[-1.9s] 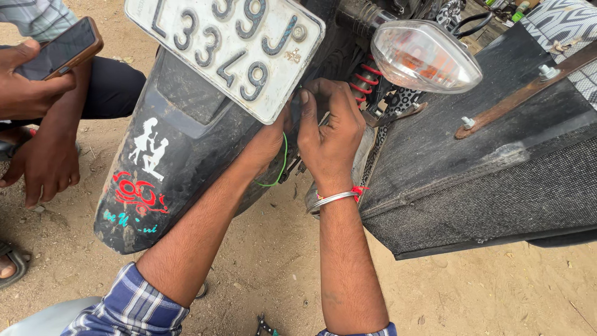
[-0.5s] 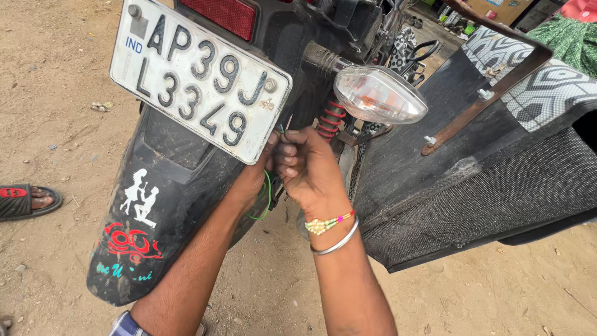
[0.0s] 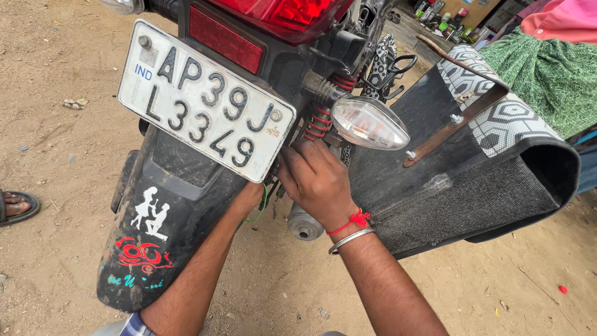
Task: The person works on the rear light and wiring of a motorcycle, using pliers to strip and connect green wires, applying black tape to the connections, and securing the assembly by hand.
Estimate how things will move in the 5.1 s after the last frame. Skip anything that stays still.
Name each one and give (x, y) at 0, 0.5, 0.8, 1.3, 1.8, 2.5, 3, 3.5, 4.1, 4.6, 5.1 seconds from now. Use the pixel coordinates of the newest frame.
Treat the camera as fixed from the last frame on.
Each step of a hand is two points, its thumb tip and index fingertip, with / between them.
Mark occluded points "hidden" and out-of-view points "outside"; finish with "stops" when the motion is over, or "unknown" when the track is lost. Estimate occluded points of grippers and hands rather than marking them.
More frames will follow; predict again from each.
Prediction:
thin green wire: (264, 198) (273, 211) (274, 208) (263, 204) (256, 212) (253, 191) (250, 193) (249, 193) (245, 188) (243, 192) (241, 183)
left hand: (265, 175)/(270, 161) (277, 192)/(283, 175) (277, 194)/(283, 177) (269, 183)/(271, 167) (258, 191)/(263, 175) (268, 145)/(274, 147) (272, 145)/(280, 135) (267, 146)/(281, 136) (261, 142)/(273, 142) (264, 146)/(271, 140) (270, 152)/(274, 145)
right hand: (283, 161)/(285, 149) (294, 167)/(292, 149) (294, 158)/(293, 156) (294, 168)/(295, 175) (283, 163)/(287, 161) (301, 161)/(302, 142) (286, 145)/(293, 137) (286, 149)/(290, 143) (277, 142)/(285, 137) (289, 149)/(296, 135) (287, 142)/(286, 145)

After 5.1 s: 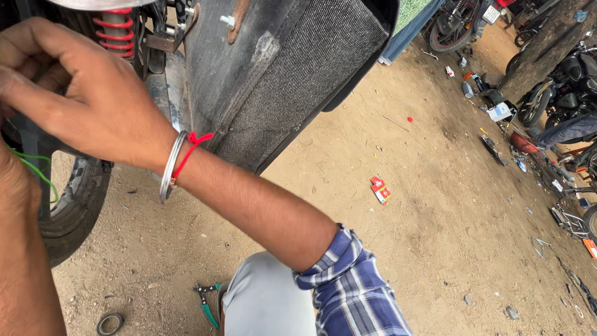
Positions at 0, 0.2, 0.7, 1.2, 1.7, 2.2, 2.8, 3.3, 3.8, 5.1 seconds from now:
thin green wire: (35, 168) (39, 164) (108, 160) (70, 136) (77, 122) (44, 121) (80, 136) (35, 149) (56, 127) (56, 127)
roll of black tape: (110, 324) (110, 324) (110, 324) (110, 324) (110, 324) (110, 324) (110, 324) (110, 324) hidden (147, 212)
left hand: (20, 107)/(35, 94) (27, 109)/(36, 94) (53, 115)/(54, 98) outside (41, 102)/(23, 81) (36, 96)/(40, 86) (39, 99)/(40, 82) (86, 169)/(25, 142) (170, 238)/(142, 210) (120, 216)/(118, 208)
right hand: outside/(16, 84) (14, 82)/(23, 82) (24, 84)/(26, 84) (44, 75)/(44, 76) (63, 84)/(74, 94) (27, 82)/(27, 69) (37, 101)/(34, 56) (169, 275)/(172, 271) (137, 252)/(136, 238) (155, 220)/(162, 204)

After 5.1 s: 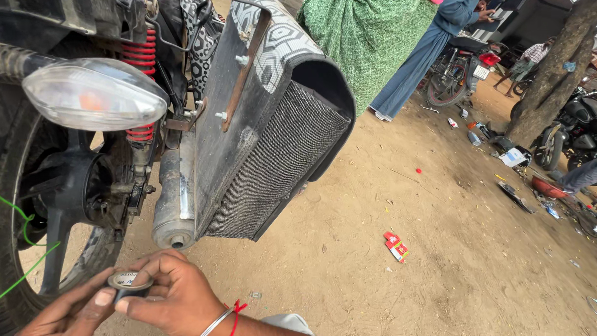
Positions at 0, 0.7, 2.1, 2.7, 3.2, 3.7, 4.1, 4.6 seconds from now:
thin green wire: (25, 222) (25, 222) (111, 237) (116, 221) (128, 242) (100, 209) (101, 220) (105, 221)
roll of black tape: (130, 284) (135, 293) (95, 175) (81, 156) (44, 162) (38, 164) (48, 162) (52, 159)
left hand: (102, 288)/(104, 277) (101, 305)/(107, 289) (23, 182)/(30, 173) (13, 182)/(31, 167) (58, 171)/(59, 161) (58, 178)/(49, 173) (67, 186)/(56, 178) (62, 174)/(66, 160)
right hand: (126, 305)/(138, 284) (131, 321)/(142, 299) (97, 160)/(89, 160) (63, 144)/(74, 129) (40, 158)/(40, 146) (51, 164)/(50, 151) (53, 162)/(57, 156) (67, 160)/(66, 146)

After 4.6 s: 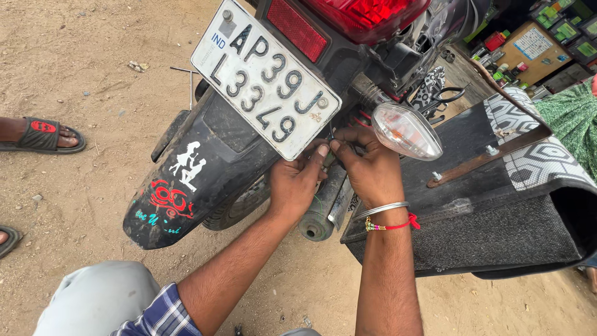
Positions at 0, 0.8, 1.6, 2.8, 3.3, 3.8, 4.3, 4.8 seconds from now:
thin green wire: (317, 191) (332, 202) (341, 163) (341, 163) (339, 161) (336, 160) (332, 173) (312, 189)
roll of black tape: (354, 149) (338, 163) (343, 159) (342, 161) (340, 163) (339, 155) (361, 185) (339, 163)
left hand: (323, 151)/(326, 144) (336, 140)/(333, 134) (327, 150)/(325, 137) (330, 149)/(326, 135) (331, 148)/(334, 138) (328, 148)/(333, 147) (334, 152)/(332, 150) (310, 200)/(307, 198)
right hand: (335, 147)/(337, 138) (318, 167)/(348, 145) (322, 161)/(343, 132) (322, 160)/(346, 142) (331, 163)/(358, 142) (331, 148)/(340, 148) (343, 168)/(343, 160) (321, 150)/(320, 147)

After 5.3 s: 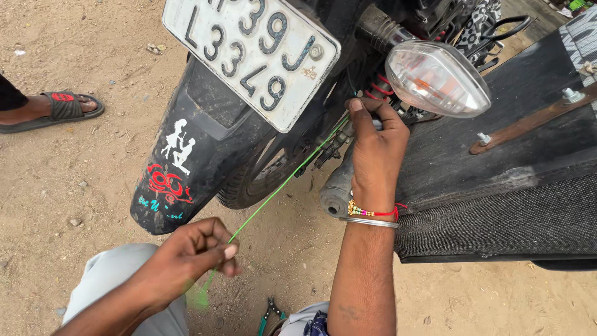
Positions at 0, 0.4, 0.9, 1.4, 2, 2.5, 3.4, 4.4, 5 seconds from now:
thin green wire: (285, 183) (242, 206) (316, 160) (322, 161) (330, 182) (347, 148) (342, 140) (358, 93) (353, 95)
roll of black tape: (375, 124) (380, 121) (314, 211) (351, 189) (369, 182) (383, 120) (367, 115) (386, 109) (379, 114)
left hand: (232, 252)/(229, 256) (146, 290)/(145, 294) (296, 211)/(301, 207) (299, 178)/(300, 183) (327, 98)/(320, 95) (342, 105)/(342, 96) (335, 97)/(344, 112) (351, 95)/(350, 99) (344, 97)/(342, 82)
right hand: (353, 104)/(352, 106) (359, 97)/(358, 97) (292, 212)/(288, 188) (322, 182)/(327, 174) (350, 158)/(350, 154) (365, 100)/(363, 99) (347, 93)/(351, 81) (369, 86)/(373, 73) (370, 91)/(369, 77)

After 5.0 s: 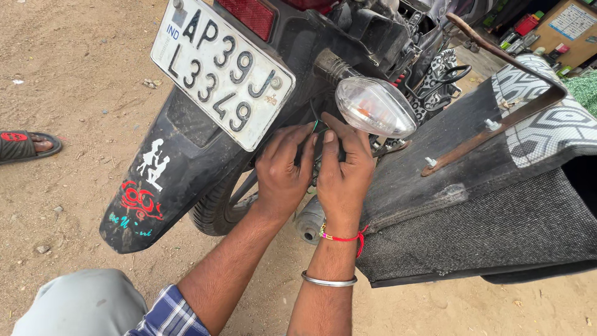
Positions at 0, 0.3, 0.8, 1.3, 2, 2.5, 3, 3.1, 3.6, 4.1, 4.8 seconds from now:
thin green wire: (317, 135) (314, 183) (308, 183) (311, 189) (305, 145) (307, 189) (308, 186) (307, 190) (313, 191) (306, 192) (299, 195)
left hand: (310, 137)/(308, 125) (312, 138)/(309, 131) (309, 139)/(306, 128) (308, 133)/(305, 131) (297, 127)/(303, 141) (295, 144)/(293, 125) (302, 143)/(300, 135) (302, 142)/(299, 134) (306, 141)/(311, 141) (301, 142)/(300, 137) (295, 140)/(293, 134)
right hand: (330, 132)/(329, 121) (333, 130)/(336, 126) (323, 133)/(320, 128) (323, 136)/(322, 129) (312, 137)/(315, 135) (318, 135)/(322, 132) (316, 134)/(319, 130) (317, 134)/(321, 129) (314, 136)/(316, 133) (312, 137)/(314, 136) (311, 141)/(305, 131)

